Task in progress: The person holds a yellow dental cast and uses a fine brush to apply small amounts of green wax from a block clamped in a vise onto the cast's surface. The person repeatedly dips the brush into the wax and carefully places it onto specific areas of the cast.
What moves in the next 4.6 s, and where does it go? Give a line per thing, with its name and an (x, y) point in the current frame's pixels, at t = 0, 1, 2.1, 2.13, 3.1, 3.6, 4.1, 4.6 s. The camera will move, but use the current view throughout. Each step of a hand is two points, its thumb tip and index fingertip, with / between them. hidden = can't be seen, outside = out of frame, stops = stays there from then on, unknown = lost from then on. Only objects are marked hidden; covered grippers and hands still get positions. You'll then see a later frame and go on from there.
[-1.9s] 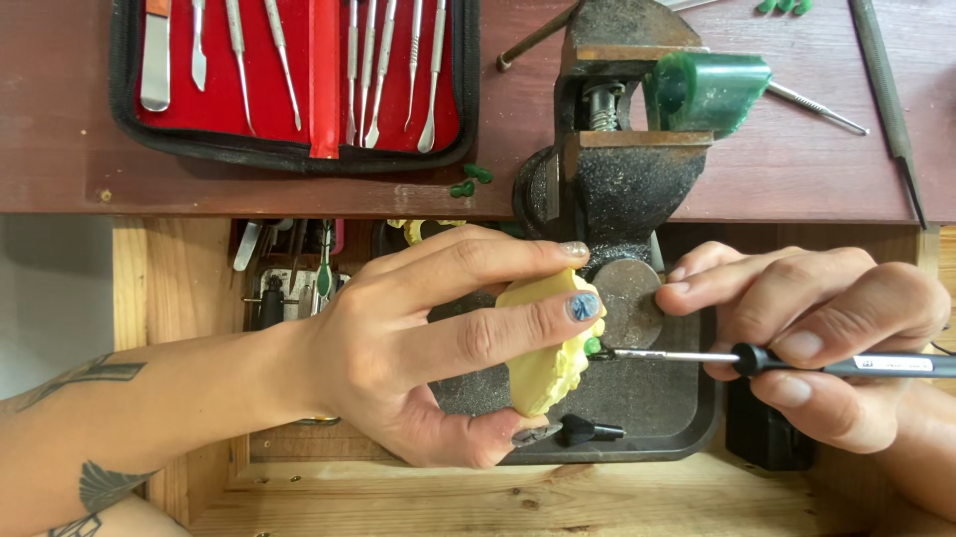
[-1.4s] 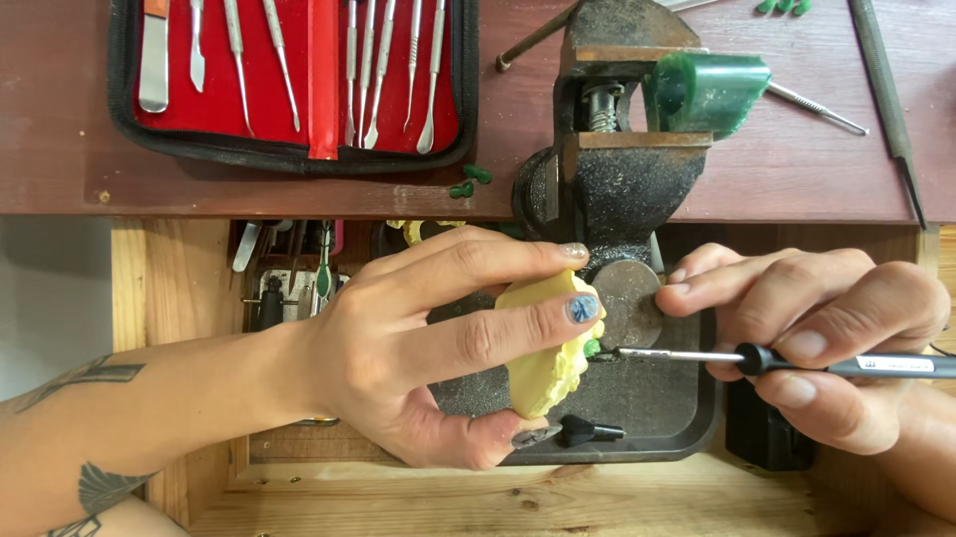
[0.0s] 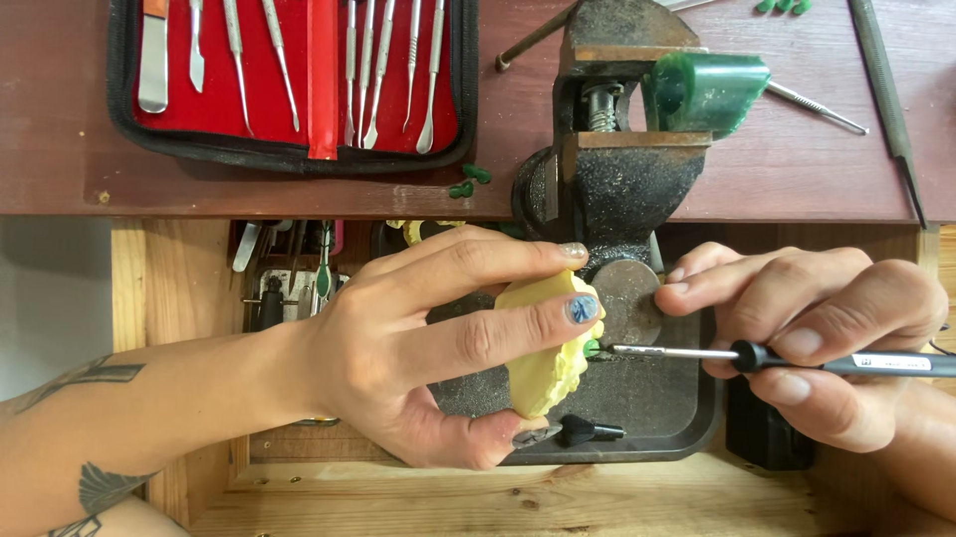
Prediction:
yellow dental cast: (547, 351) (548, 350) (567, 332) (566, 332) (574, 340) stops
electric wax pen with metal tip: (778, 358) (779, 356) (894, 161) (893, 161) (868, 153) stops
left hand: (529, 416)/(577, 322) (530, 412)/(575, 322) (577, 407)/(587, 341) (577, 406)/(585, 342) (577, 420)/(585, 340) (579, 411)/(581, 329) (576, 397)/(582, 331) (567, 385)/(581, 311)
right hand: (775, 393)/(802, 359) (779, 391)/(807, 358) (903, 164)/(901, 151) (896, 166)/(897, 152) (866, 154)/(877, 149) stops

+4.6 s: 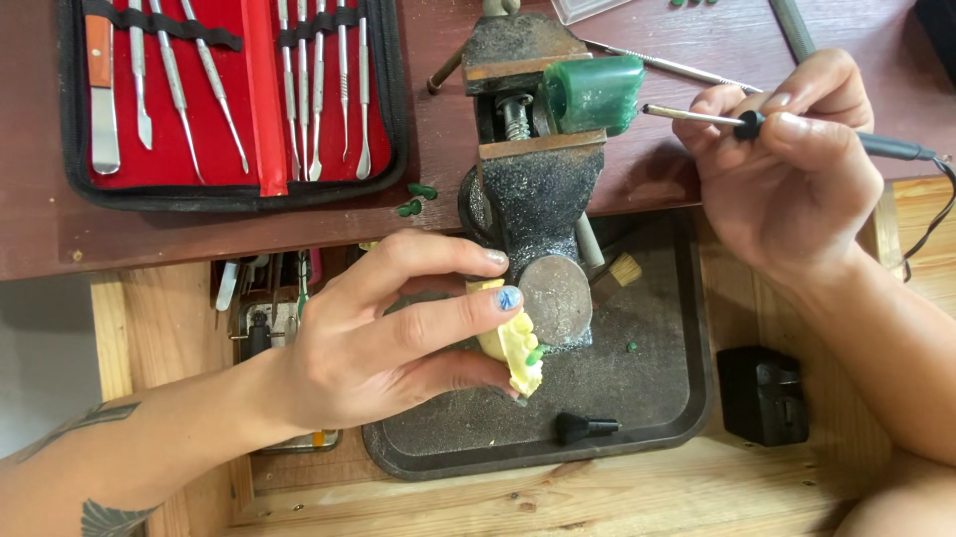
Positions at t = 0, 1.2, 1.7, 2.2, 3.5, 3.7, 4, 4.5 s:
electric wax pen with metal tip: (780, 130) (778, 130) (728, 345) (708, 348) stops
right hand: (774, 133)/(783, 124) (772, 134)/(782, 128) (724, 368)/(736, 339) (708, 372)/(711, 351) stops

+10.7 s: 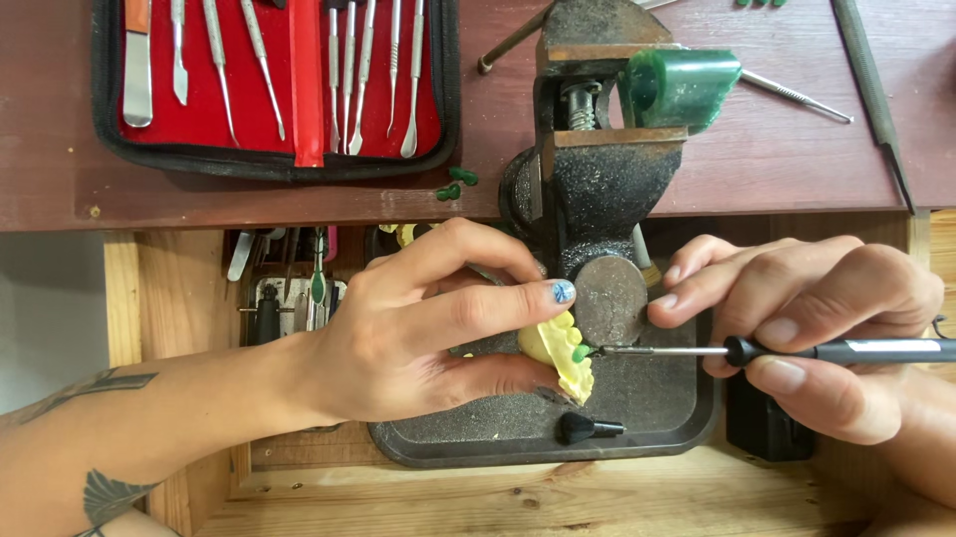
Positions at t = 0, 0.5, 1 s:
electric wax pen with metal tip: (772, 352) (806, 309) (853, 152)
left hand: (557, 390)/(561, 309) (558, 392)/(561, 309) (570, 409)/(570, 326)
right hand: (768, 377)/(793, 350) (808, 340)/(816, 308) (857, 163)/(857, 147)

